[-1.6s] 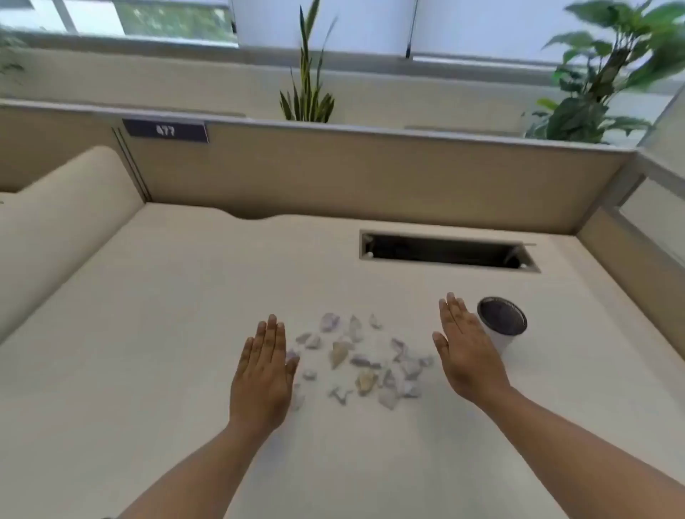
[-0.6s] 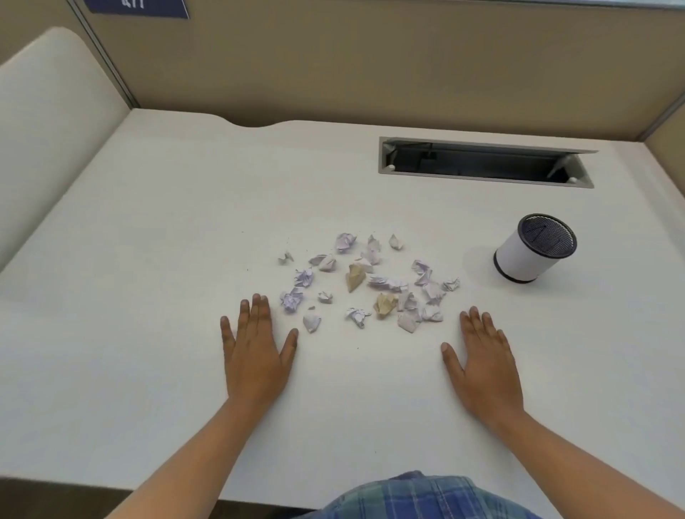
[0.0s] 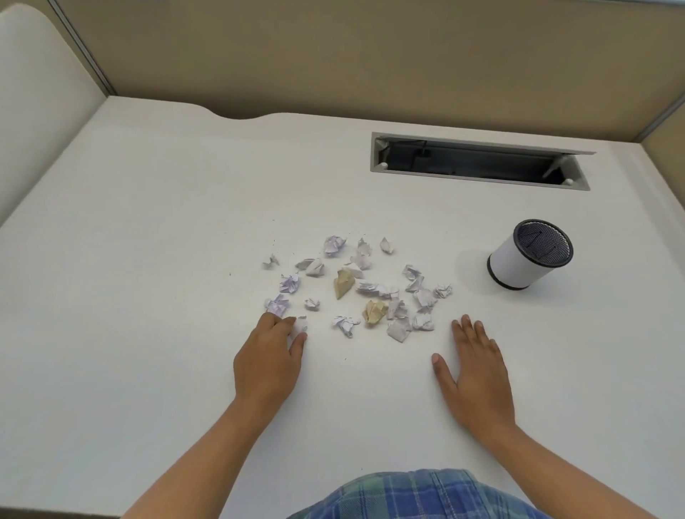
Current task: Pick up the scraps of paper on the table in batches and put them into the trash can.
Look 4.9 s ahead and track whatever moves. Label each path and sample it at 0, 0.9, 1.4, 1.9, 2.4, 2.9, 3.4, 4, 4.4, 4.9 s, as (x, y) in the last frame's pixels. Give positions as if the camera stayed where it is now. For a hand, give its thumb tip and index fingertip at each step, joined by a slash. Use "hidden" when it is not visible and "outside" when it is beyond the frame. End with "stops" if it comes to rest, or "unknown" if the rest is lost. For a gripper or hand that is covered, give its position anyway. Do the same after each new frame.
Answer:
white paper scrap: (300, 325) (384, 297) (442, 277) (553, 240) hidden hidden hidden hidden hidden hidden
white paper scrap: (423, 322) (430, 334) (515, 326) (616, 285) (582, 239) hidden hidden hidden hidden hidden
flat pale paper scrap: (398, 332) (398, 332) (398, 332) (398, 332) (398, 332) (398, 332) (400, 325) (395, 343) (384, 352) (370, 362)
left hand: (300, 330)/(291, 319) (344, 333)/(344, 337) (439, 278)/(445, 278) (555, 233)/(550, 237) (509, 229)/(505, 235) (400, 301)/(396, 301) (412, 322)/(396, 314) (390, 352)/(389, 355) (393, 352)/(383, 343) (374, 360)/(367, 368)
right hand: (438, 355)/(456, 322) (428, 336)/(421, 328) (511, 322)/(526, 336) (619, 283)/(625, 291) (584, 234)/(595, 237) (530, 300)/(532, 298) (456, 368)/(455, 367) (446, 365)/(447, 365) (409, 341)/(406, 329) (389, 345)/(390, 325)

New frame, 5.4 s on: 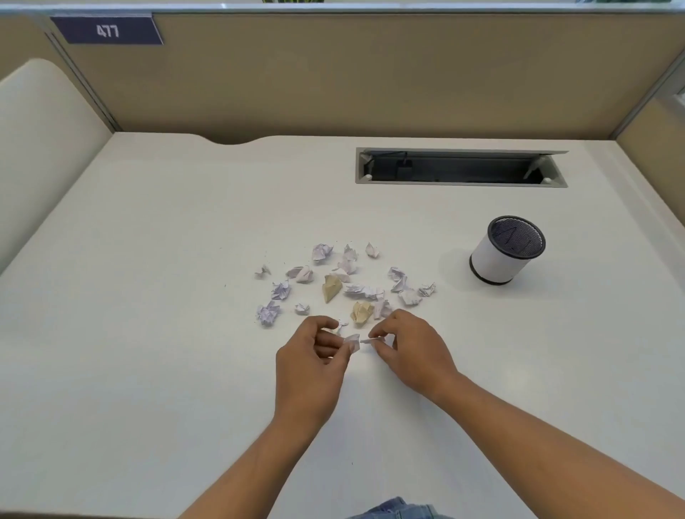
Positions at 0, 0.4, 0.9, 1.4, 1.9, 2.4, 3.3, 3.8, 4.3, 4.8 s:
flat pale paper scrap: (351, 342) (445, 290) (509, 236) hidden hidden hidden hidden hidden hidden hidden
thin white paper scrap: (371, 340) (457, 330) (580, 328) (570, 236) hidden hidden hidden hidden hidden hidden
crumpled white paper scrap: (341, 326) (341, 326) (341, 326) (341, 326) (341, 325) (341, 324) (343, 338) (338, 326) (376, 287) (396, 272)
small pale paper scrap: (386, 308) (386, 308) (386, 308) (386, 308) (386, 308) (386, 308) (386, 308) (382, 311) (390, 315) (400, 318)
left hand: (356, 341)/(340, 329) (445, 290)/(440, 281) (510, 218)/(501, 208) (454, 265)/(448, 264) (400, 295)/(398, 298) (342, 324)/(339, 319) (334, 338)/(338, 337) (334, 328)/(336, 330) (373, 292)/(378, 290) (392, 274)/(400, 273)
right hand: (372, 339)/(369, 337) (447, 336)/(451, 342) (550, 339)/(557, 339) (555, 252)/(556, 251) (526, 254)/(524, 256) (431, 351)/(430, 352) (414, 328)/(412, 329) (382, 306)/(385, 301) (408, 312)/(409, 307) (396, 315)/(395, 317)

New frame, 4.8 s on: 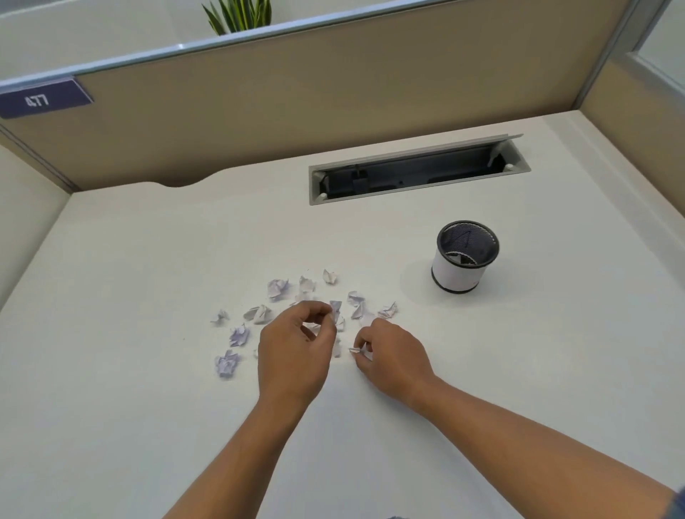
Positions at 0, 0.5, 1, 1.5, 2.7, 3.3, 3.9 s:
crumpled white paper scrap: (335, 309) (460, 238) hidden hidden hidden hidden hidden
small pale paper scrap: (359, 350) (454, 315) (489, 243) hidden hidden hidden hidden
crumpled lavender paper ball: (227, 364) (227, 364) (227, 364) (227, 364) (223, 386) (187, 385) (348, 308)
small white paper ball: (262, 352) (262, 352) (262, 352) (262, 352) (262, 352) (267, 360) (402, 333)
left hand: (329, 313)/(334, 313) (453, 242)/(447, 247) (398, 259)/(397, 270) (301, 347)/(298, 352) (222, 386)/(219, 383) (192, 384)/(189, 385) (354, 301)/(351, 301)
right hand: (355, 346)/(356, 347) (452, 315)/(462, 325) (488, 239)/(494, 252) (428, 310)/(424, 309) (274, 367)/(266, 362) (261, 360)/(259, 360) (397, 336)/(392, 335)

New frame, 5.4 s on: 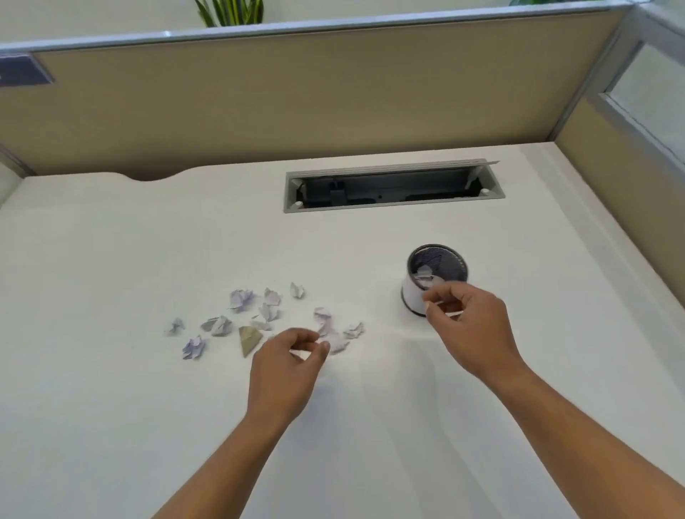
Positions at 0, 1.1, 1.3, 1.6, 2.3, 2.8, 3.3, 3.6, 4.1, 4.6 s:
crumpled lavender paper scrap: (194, 348) (195, 355) (192, 357) (188, 372) (326, 330) (434, 276) hidden hidden hidden hidden
small grayish paper scrap: (299, 364) (299, 364) (299, 364) (300, 360) (377, 354) (462, 346) (466, 296) (449, 261) hidden hidden
left hand: (325, 339)/(319, 337) (196, 352)/(198, 347) (187, 357)/(191, 354) (187, 369)/(185, 373) (315, 320)/(318, 322) (431, 258)/(424, 254) (411, 255)/(397, 259) (373, 282)/(364, 284) (261, 349)/(254, 346) (249, 332)/(239, 327)
right hand: (428, 305)/(423, 301) (329, 388)/(326, 391) (301, 378)/(302, 368) (286, 371)/(291, 361) (371, 354)/(389, 375) (461, 342)/(476, 359) (470, 301)/(479, 305) (453, 261)/(456, 264) (397, 332)/(396, 334) (323, 395)/(319, 398)

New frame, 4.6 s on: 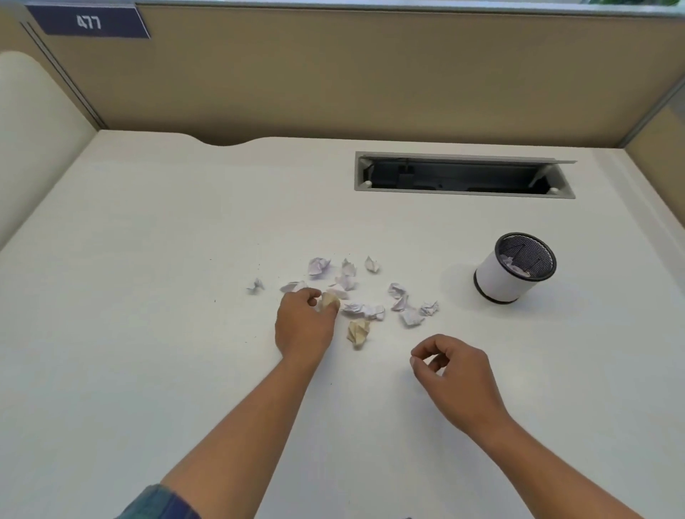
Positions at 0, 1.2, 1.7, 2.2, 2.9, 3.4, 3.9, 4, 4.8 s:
tan triangular paper scrap: (327, 302) (328, 326) (463, 309) (523, 255) hidden hidden hidden hidden hidden
crumpled tan paper ball: (358, 332) (368, 326) (488, 338) (545, 312) (553, 256) (525, 273) stops
left hand: (335, 297)/(322, 292) (333, 325)/(304, 339) (473, 309)/(451, 300) (537, 249)/(523, 252) (534, 255)/(509, 249) (443, 295)/(430, 283) (326, 350)/(295, 329) (314, 362)/(284, 338) (302, 290)/(302, 286)
right hand: (414, 361)/(414, 363) (366, 321)/(371, 331) (493, 338)/(492, 330) (566, 317)/(553, 305) (568, 251)/(579, 249) (553, 266)/(555, 258) (436, 360)/(431, 349) (423, 363)/(419, 355) (417, 367)/(416, 363)

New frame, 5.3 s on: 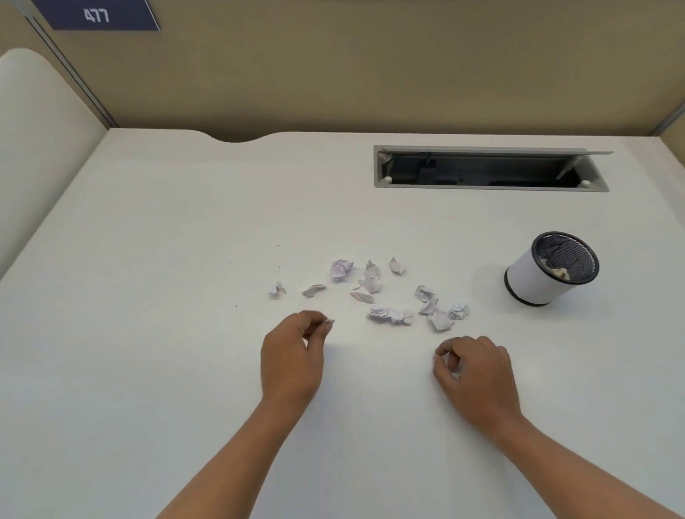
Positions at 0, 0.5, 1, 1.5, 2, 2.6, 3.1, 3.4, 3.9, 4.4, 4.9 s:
pinkish white paper scrap: (327, 322) (331, 344) (363, 332) (542, 274) hidden hidden hidden hidden hidden hidden hidden
white paper scrap: (400, 317) (402, 314) (431, 309) (551, 327) (617, 304) hidden hidden hidden hidden hidden hidden
gray-white paper scrap: (379, 315) (379, 315) (379, 315) (379, 315) (379, 315) (379, 315) (379, 315) (379, 315) (376, 313) (301, 342) (272, 342)
left hand: (326, 322)/(327, 322) (330, 347)/(331, 347) (363, 333)/(362, 334) (551, 265)/(537, 273) (544, 248)/(530, 243) (421, 317)/(420, 308) (349, 366)/(340, 353) (357, 347)/(352, 336) (377, 308)/(375, 309) (301, 347)/(292, 339) (268, 345)/(270, 339)
right hand: (442, 363)/(442, 363) (396, 313)/(397, 307) (434, 312)/(431, 307) (552, 321)/(555, 322) (612, 304)/(621, 303) (600, 256)/(595, 247) (481, 359)/(496, 325) (478, 360)/(493, 332) (474, 359)/(492, 331) (338, 293)/(328, 282) (313, 285)/(311, 287)

